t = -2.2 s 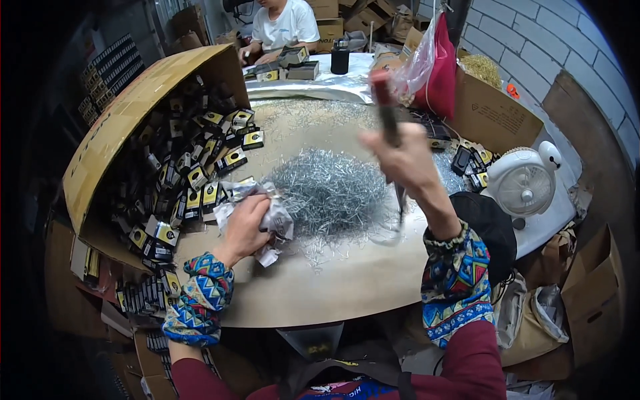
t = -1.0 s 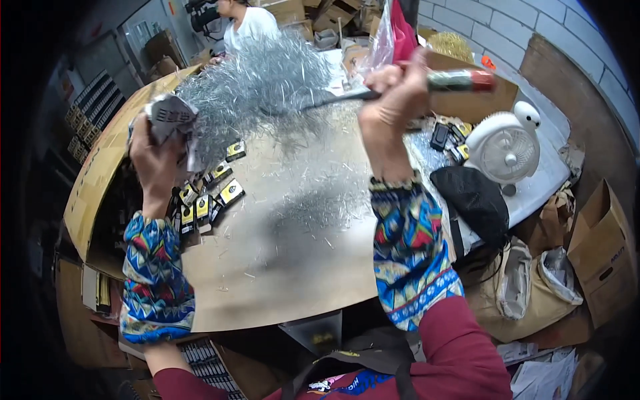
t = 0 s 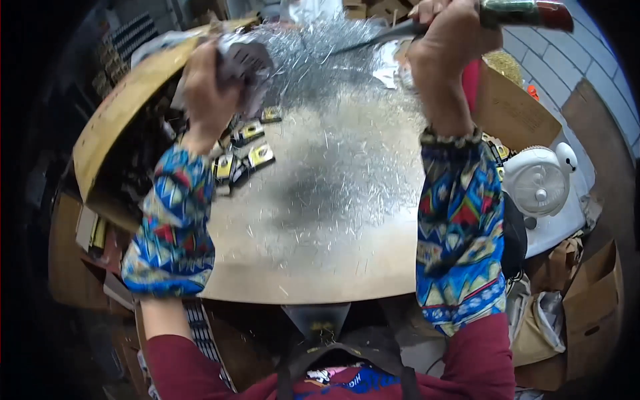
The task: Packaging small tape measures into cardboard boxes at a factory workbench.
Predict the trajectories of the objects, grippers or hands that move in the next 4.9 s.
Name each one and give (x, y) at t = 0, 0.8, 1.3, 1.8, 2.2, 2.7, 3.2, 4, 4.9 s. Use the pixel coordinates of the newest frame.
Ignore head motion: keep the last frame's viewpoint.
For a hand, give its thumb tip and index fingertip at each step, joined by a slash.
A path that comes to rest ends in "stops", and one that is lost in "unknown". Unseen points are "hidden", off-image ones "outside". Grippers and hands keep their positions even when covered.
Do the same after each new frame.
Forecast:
hand rake with red-tipped handle: (430, 25) (454, 30) (421, 27) (432, 64) (432, 107) (425, 121) stops
crumpled printed paper: (238, 68) (268, 63) (284, 50) (301, 99) (305, 105) stops
tangled clump of metal hooks: (305, 62) (308, 59) (335, 55) (343, 90) (352, 133) stops
small black and yellow box: hidden hidden hidden hidden (264, 159) (241, 120) (284, 192) (324, 359) (326, 348)
left hand: (227, 60)/(223, 41) (259, 63)/(250, 44) (282, 59)/(276, 37) (292, 93)/(290, 88) (287, 144)/(277, 131) (239, 112)/(238, 111) (283, 218)/(256, 174) (316, 356)/(322, 350) (321, 342)/(325, 336)
right hand: outside outside outside (451, 33)/(445, 48) (453, 104)/(444, 106) (351, 148)/(347, 150) (307, 225)/(295, 219) (325, 342)/(325, 345) (346, 348)/(344, 341)

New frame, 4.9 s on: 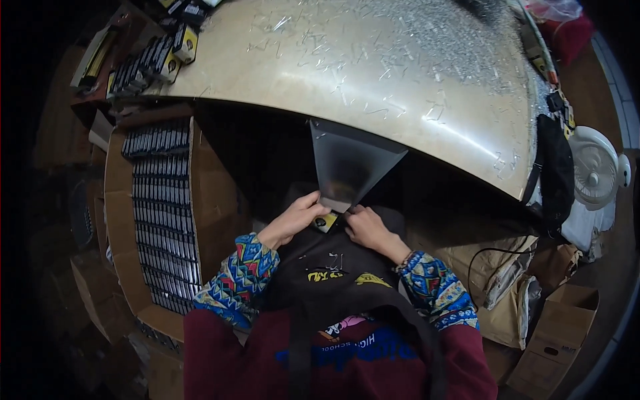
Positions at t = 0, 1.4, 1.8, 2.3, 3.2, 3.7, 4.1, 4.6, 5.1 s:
small black and yellow box: (326, 219) (334, 217) (328, 218) (330, 216) (334, 223) (321, 217) (322, 195) (333, 183) (337, 177)
left hand: (328, 207)/(333, 202) (337, 203)/(340, 197) (333, 202)/(335, 197) (333, 201)/(336, 196) (339, 212)/(338, 200) (329, 223)/(318, 191) (341, 210)/(305, 165) (353, 197)/(325, 157) (358, 195)/(327, 149)
right hand: (347, 227)/(347, 219) (323, 259)/(335, 263) (379, 121)/(395, 132) (401, 71)/(413, 47) (369, 173)/(355, 144) (341, 227)/(326, 209) (353, 188)/(353, 177) (348, 186)/(349, 158) (358, 178)/(363, 160)

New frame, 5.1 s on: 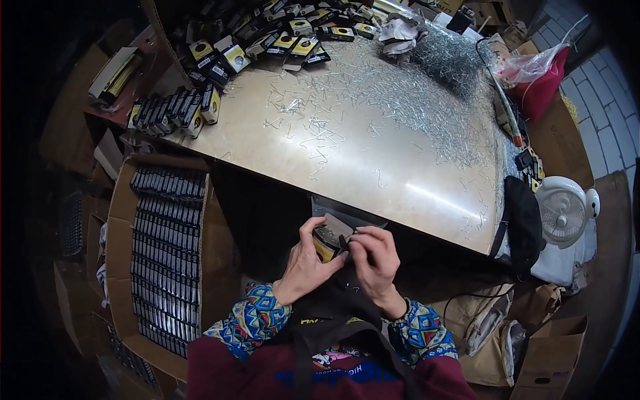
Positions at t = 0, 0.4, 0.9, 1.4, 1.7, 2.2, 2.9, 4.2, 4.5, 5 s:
small black and yellow box: (329, 242) (328, 241) (335, 244) (331, 242) (330, 234) (330, 228) (209, 95) (217, 107) stops
small black and yellow box: (302, 49) (302, 49) (302, 49) (302, 49) (302, 49) (302, 49) (302, 49) (297, 169) (290, 257) (320, 280)
left hand: (345, 258)/(322, 219) (345, 254)/(321, 222) (348, 254)/(328, 220) (343, 249)/(331, 221) (338, 242)/(324, 210) (336, 236)/(325, 217) (219, 106)/(218, 95) (296, 146)/(300, 144) (285, 244)/(288, 238) (319, 268)/(321, 259)
right hand: (347, 244)/(351, 229) (351, 244)/(353, 235) (352, 234)/(351, 228) (342, 243)/(342, 226) (339, 244)/(339, 225) (340, 236)/(339, 226) (367, 184)/(364, 169) (408, 165)/(410, 146) (370, 171)/(380, 145) (360, 238)/(353, 215)

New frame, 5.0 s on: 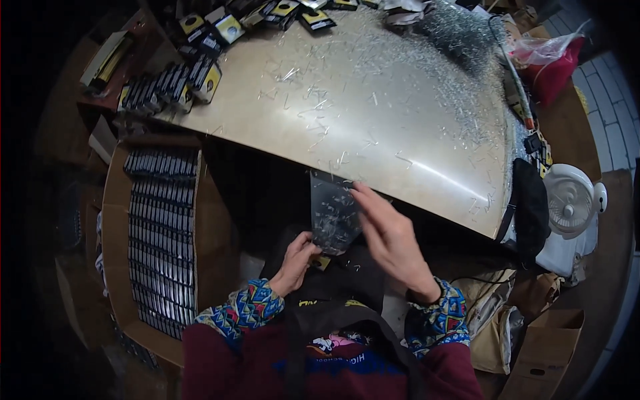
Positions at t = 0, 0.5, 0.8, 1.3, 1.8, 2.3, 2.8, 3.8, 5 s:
small black and yellow box: (320, 260) (319, 249) (313, 250) (329, 219) (333, 218) (330, 215) (337, 212) (217, 77) (212, 95)
small black and yellow box: (317, 19) (317, 19) (317, 19) (317, 19) (317, 19) (317, 19) (317, 19) (317, 19) (262, 146)
left hand: (319, 246)/(321, 238) (331, 256)/(315, 234) (317, 262)/(305, 235) (333, 242)/(311, 196) (345, 230)/(325, 193) (341, 223)/(321, 194) (349, 219)/(330, 187) (257, 73)/(263, 47) (260, 124)/(270, 120)
right hand: (362, 217)/(355, 192) (332, 255)/(325, 242) (329, 263)/(320, 247) (357, 214)/(355, 204) (344, 221)/(345, 201) (338, 212)/(339, 198) (355, 210)/(354, 201) (327, 116)/(330, 92) (403, 134)/(407, 116)

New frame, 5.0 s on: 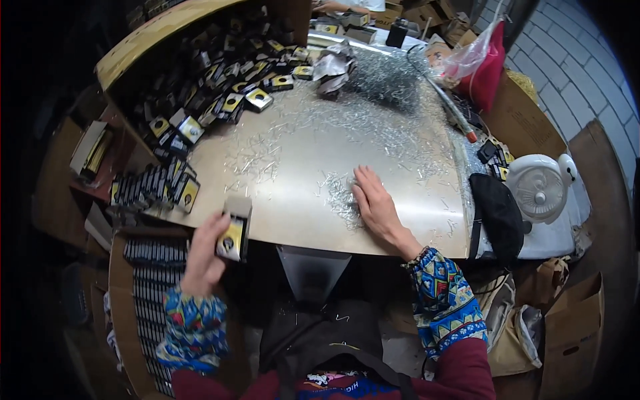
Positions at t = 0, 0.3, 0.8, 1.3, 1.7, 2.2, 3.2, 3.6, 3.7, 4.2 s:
small black and yellow box: (233, 234) (283, 307) (308, 317) (295, 318) (303, 297) (309, 283) (318, 257) (307, 251) (308, 251) (310, 259)
left hand: (228, 216)/(236, 210) (277, 296)/(281, 290) (305, 307)/(308, 300) (306, 326)/(292, 302) (321, 309)/(294, 274) (324, 296)/(303, 260) (328, 273)/(302, 235) (328, 265)/(296, 235) (326, 263)/(295, 234) (323, 263)/(301, 240)
right hand: (350, 194)/(351, 176) (307, 227)/(312, 203) (333, 278)/(317, 270) (313, 314)/(303, 303) (312, 295)/(312, 289) (320, 278)/(321, 272) (337, 237)/(335, 233) (337, 242)/(342, 241) (342, 236)/(349, 233) (319, 260)/(315, 247)

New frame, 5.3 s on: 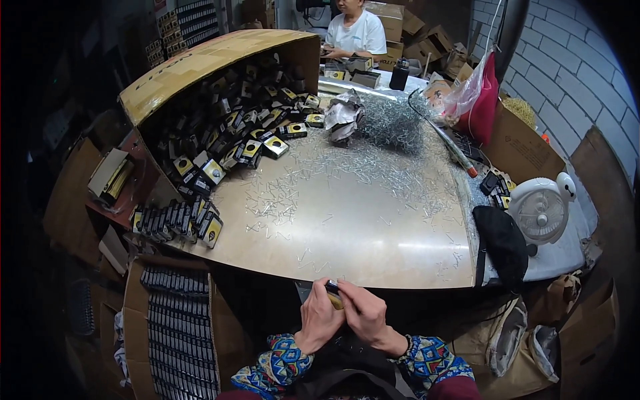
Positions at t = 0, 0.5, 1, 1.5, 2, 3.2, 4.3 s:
small black and yellow box: (334, 294) (383, 251) (262, 244) hidden hidden (216, 233) (216, 233)
small black and yellow box: (275, 146) (275, 146) (275, 146) (275, 146) (265, 142) (322, 348) (323, 312)
left hand: (345, 297)/(328, 280) (347, 302)/(331, 269) (262, 249)/(255, 232) (274, 153)/(270, 142) (284, 150)/(275, 137) (320, 337)/(320, 330) (331, 325)/(315, 293)
right hand: (342, 296)/(341, 284) (397, 251)/(396, 239) (342, 255)/(339, 238) (374, 211)/(371, 198) (356, 221)/(356, 199) (320, 290)/(326, 267) (341, 301)/(340, 297)

